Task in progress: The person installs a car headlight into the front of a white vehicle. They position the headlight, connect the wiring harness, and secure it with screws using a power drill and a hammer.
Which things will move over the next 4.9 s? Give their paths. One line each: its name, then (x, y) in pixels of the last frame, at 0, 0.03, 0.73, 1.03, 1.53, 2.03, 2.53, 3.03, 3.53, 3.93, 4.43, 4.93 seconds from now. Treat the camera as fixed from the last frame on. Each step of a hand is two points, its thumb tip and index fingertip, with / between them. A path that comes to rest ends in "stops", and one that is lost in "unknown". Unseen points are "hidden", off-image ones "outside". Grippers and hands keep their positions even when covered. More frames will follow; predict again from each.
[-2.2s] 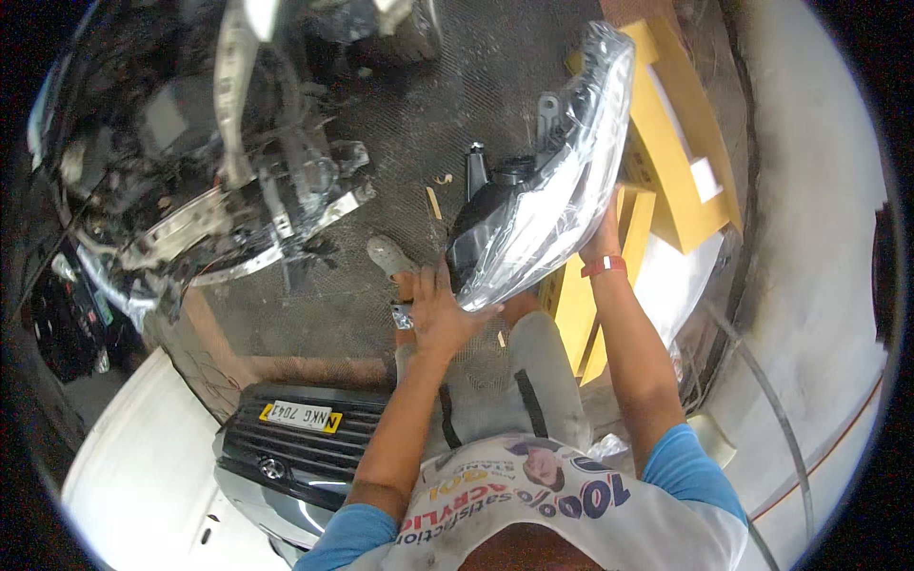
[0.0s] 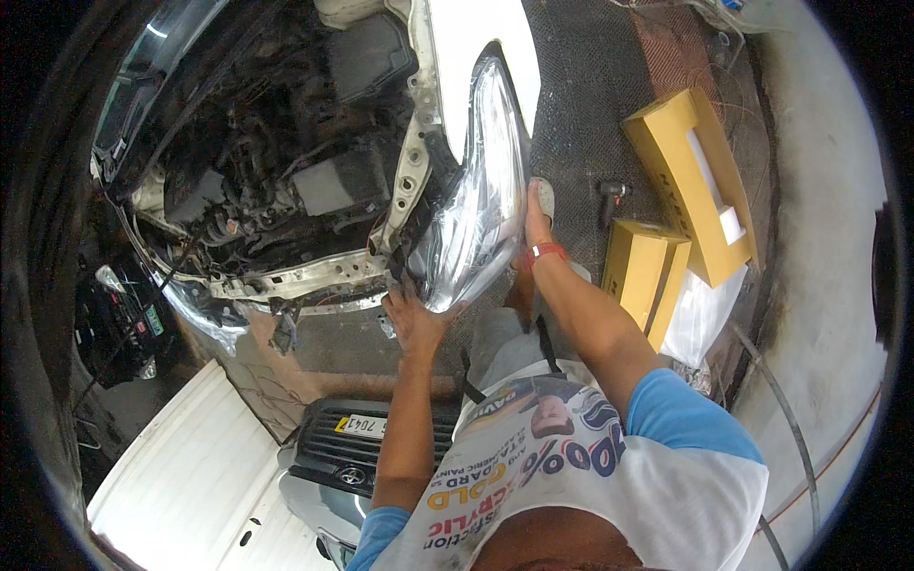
plastic-wrapped car headlight: (474, 203) (474, 203) (470, 194) (470, 196) (472, 199) (475, 199) (473, 194) (476, 190) (475, 188) (476, 191) (472, 187) (471, 178)
left hand: (461, 306)/(401, 270) (460, 306)/(400, 270) (449, 296)/(389, 260) (440, 294)/(377, 275) (367, 311)/(385, 310) (366, 303)/(382, 322) (386, 252)/(359, 249) (438, 163)/(412, 130) (432, 162)/(408, 133) (434, 157)/(407, 130) (422, 166)/(398, 141) (421, 173)/(391, 153)
right hand: (537, 180)/(515, 199) (538, 180)/(516, 198) (532, 169)/(513, 195) (536, 172)/(517, 195) (536, 171)/(511, 188) (537, 172)/(510, 183) (540, 168)/(507, 179) (529, 175)/(519, 184) (530, 171)/(514, 187) (528, 173)/(518, 182) (525, 147)/(499, 170) (519, 141)/(488, 167)

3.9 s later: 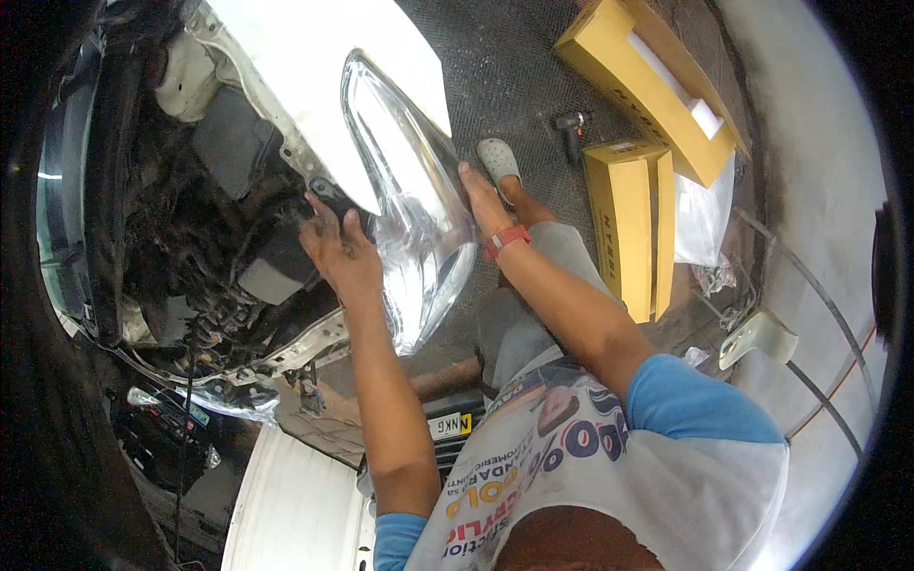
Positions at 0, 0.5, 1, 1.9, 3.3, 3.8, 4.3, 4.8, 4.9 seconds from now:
plastic-wrapped car headlight: (418, 214) (412, 212) (405, 206) (413, 214) (427, 206) (422, 222) (431, 246) stops
left hand: (355, 209)/(314, 192) (348, 222)/(313, 206) (350, 231)/(312, 221) (356, 206)/(314, 180) (364, 205)/(319, 183) (304, 353)/(290, 331) (380, 344)/(370, 340) (394, 330)/(373, 339) (394, 329)/(372, 339)
right hand: (467, 166)/(463, 172) (453, 138)/(438, 168) (442, 139)/(422, 175) (519, 209)/(488, 214) (492, 204)/(464, 215) (493, 194)/(473, 204) (496, 178)/(482, 179) (503, 171)/(491, 171) (502, 167)/(490, 167)

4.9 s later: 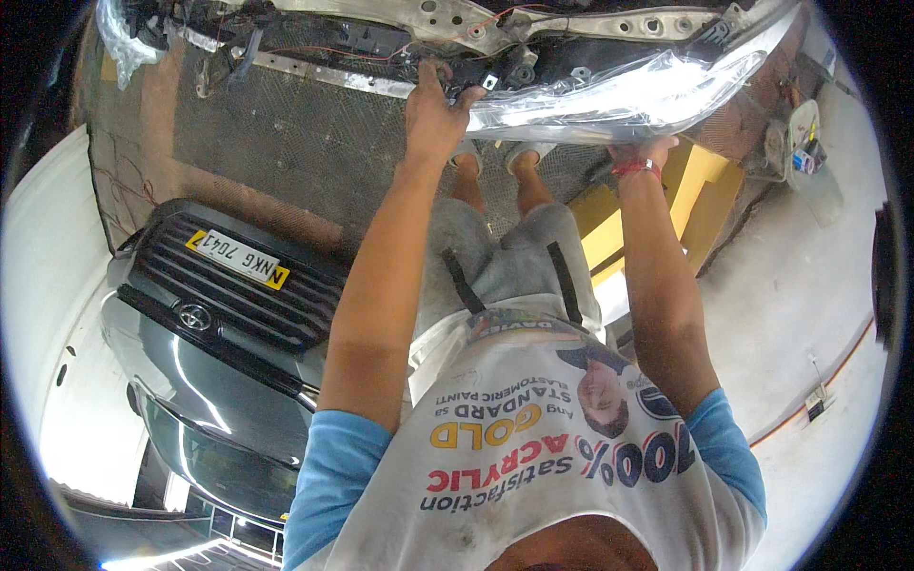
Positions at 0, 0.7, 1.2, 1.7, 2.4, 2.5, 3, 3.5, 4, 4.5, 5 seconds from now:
plastic-wrapped car headlight: (614, 97) (631, 94) (661, 85) (659, 88) (653, 84) (652, 84) (639, 81) (647, 83) stops
left hand: (484, 91)/(444, 70) (476, 136)/(431, 82) (470, 86)/(453, 62) (478, 80)/(456, 65) (488, 80)/(469, 63) (489, 80)/(470, 62) (496, 76)/(479, 58) stops
right hand: (675, 136)/(643, 122) (483, 142)/(482, 112) (579, 94)/(580, 78) (553, 83)/(548, 68) (542, 80)/(551, 70) (540, 77)/(551, 67) (550, 79)/(558, 65) (557, 83)/(556, 64) (556, 81)/(556, 63) (546, 81)/(553, 61) (548, 77)/(557, 63)

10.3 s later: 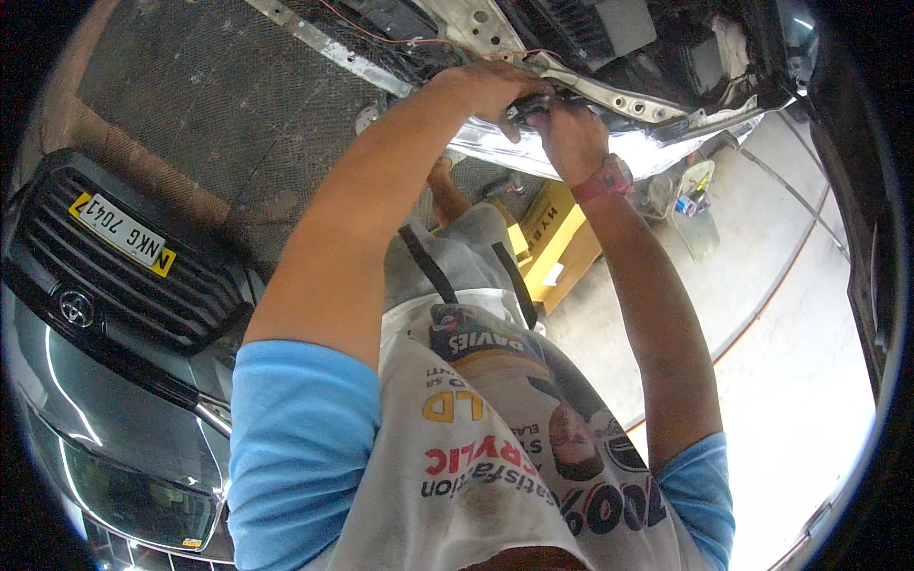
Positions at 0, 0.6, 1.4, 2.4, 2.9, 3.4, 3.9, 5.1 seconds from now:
plastic-wrapped car headlight: (620, 147) (618, 153) (611, 152) (473, 27) (502, 31) (495, 44) (525, 108) (607, 144)
black and orange cordless drill: (504, 184) (504, 184) (504, 184) (504, 184) (505, 184) (534, 237) (584, 290) (601, 188)
left hand: (508, 137)/(550, 90) (510, 136)/(549, 91) (511, 136)/(549, 91) (373, 36)/outside (388, 40)/outside (395, 59)/(452, 9) (474, 106)/(519, 61) (508, 137)/(539, 90)
right hand: (537, 119)/(546, 104) (536, 120)/(551, 112) (538, 113)/(550, 104) (468, 212)/(479, 220) (489, 172)/(494, 182) (514, 227)/(512, 219) (574, 277)/(571, 259) (589, 180)/(594, 164)

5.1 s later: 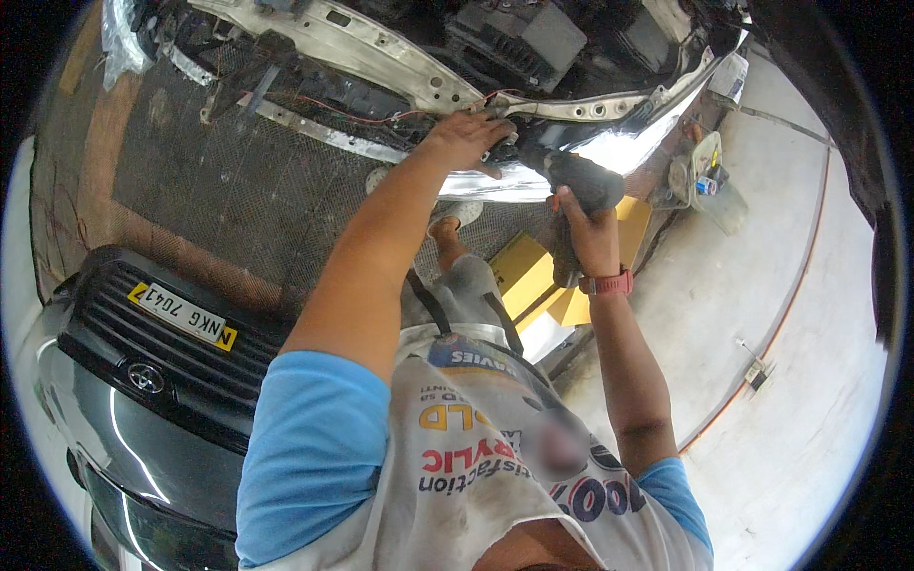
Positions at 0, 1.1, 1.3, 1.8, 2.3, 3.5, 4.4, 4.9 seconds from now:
plastic-wrapped car headlight: (593, 154) (602, 156) (601, 156) (603, 150) (598, 159) (539, 131) stops
black and orange cordless drill: (578, 197) (574, 185) (574, 180) (564, 182) (552, 206) (538, 370) (569, 337) (638, 278)
left hand: (496, 177)/(511, 127) (499, 182)/(513, 135) (499, 184)/(512, 135) (500, 183)/(511, 135) (494, 182)/(505, 132) (414, 265)/(385, 243) (529, 231)/(513, 214) (577, 232)/(557, 219)
right hand: (562, 193)/(566, 178) (560, 200)/(552, 169) (562, 198)/(553, 167) (559, 194)/(548, 161) (558, 217)/(554, 178) (513, 369)/(520, 357) (541, 338)/(548, 331) (618, 284)/(623, 276)

